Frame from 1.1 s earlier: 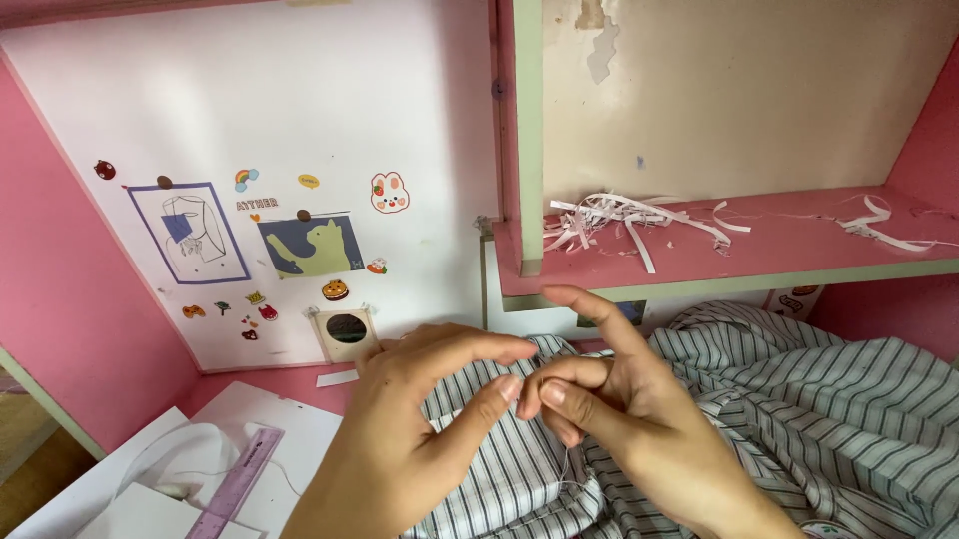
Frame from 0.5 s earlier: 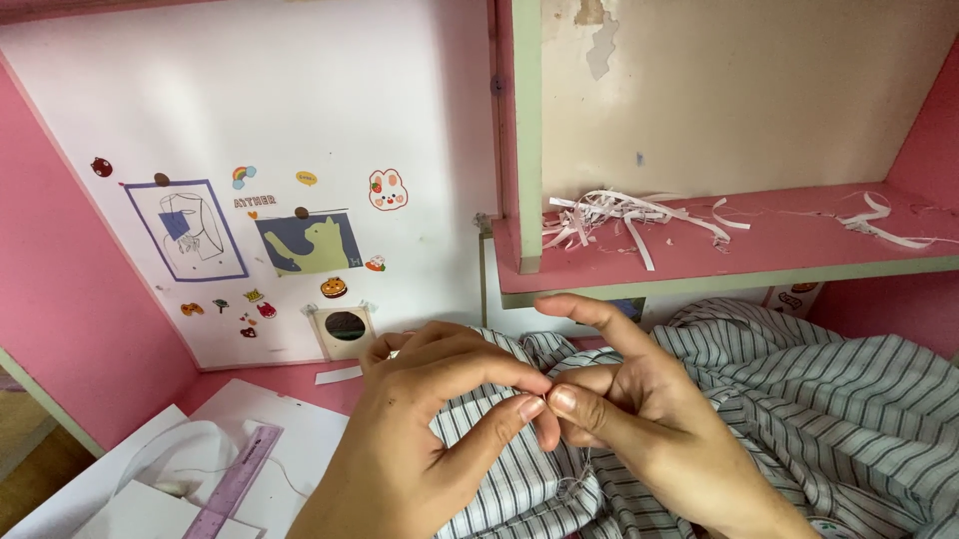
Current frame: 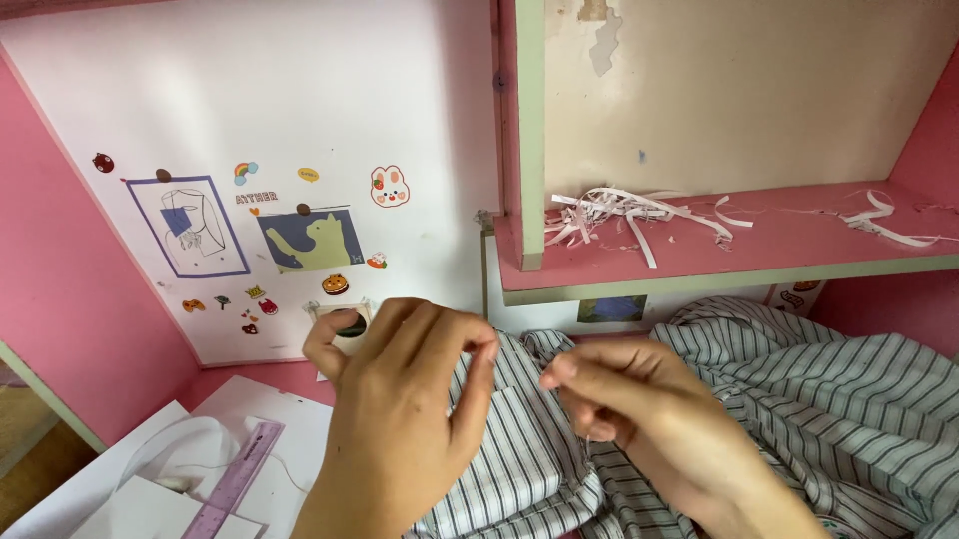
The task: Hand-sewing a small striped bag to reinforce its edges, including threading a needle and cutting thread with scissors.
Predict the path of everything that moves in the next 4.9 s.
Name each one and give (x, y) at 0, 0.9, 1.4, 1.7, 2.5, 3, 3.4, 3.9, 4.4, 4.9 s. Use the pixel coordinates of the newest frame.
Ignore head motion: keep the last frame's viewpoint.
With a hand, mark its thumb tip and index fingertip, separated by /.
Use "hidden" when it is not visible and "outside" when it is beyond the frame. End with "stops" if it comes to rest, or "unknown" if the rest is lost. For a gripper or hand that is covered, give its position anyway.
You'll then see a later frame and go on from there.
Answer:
white sewing thread: (557, 392) (543, 367) (538, 368) (540, 365) (536, 374) (534, 369) (534, 372) (540, 363) (541, 367) (531, 367)
left hand: (482, 341)/(485, 359) (538, 375)/(541, 360) (529, 379)/(519, 383) (523, 386)/(520, 379) (518, 356)/(530, 369) (491, 373)/(513, 381) (498, 381)/(506, 389) (513, 372)/(521, 378) (525, 375)/(528, 372) (489, 357)/(501, 371)
right hand: (552, 378)/(537, 397) (543, 381)/(530, 388) (543, 377)/(529, 381) (547, 374)/(535, 368) (539, 383)/(525, 380) (553, 380)/(539, 370) (546, 376)/(533, 366) (555, 373)/(538, 373) (552, 372)/(539, 369) (537, 380)/(521, 381)

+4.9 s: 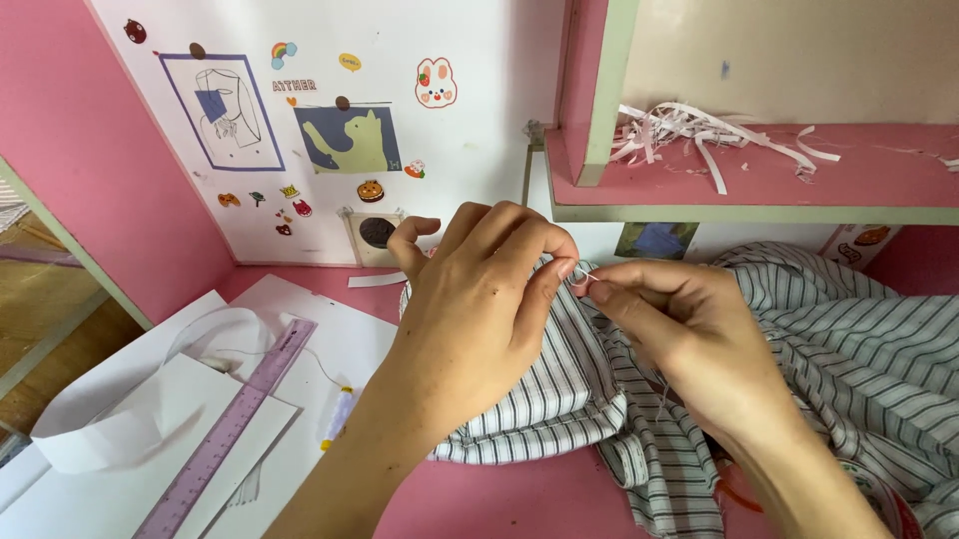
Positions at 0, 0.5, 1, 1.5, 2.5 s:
white sewing thread: (587, 277) (594, 272) (607, 284) (605, 295) (599, 321)
left hand: (547, 260)/(558, 276) (606, 328)/(606, 307) (615, 321)/(619, 327) (603, 350)/(599, 356) (577, 293)/(595, 284)
right hand: (589, 294)/(571, 293) (609, 289)/(591, 258) (610, 287)/(597, 263) (610, 283)/(594, 265) (600, 319)/(573, 323)

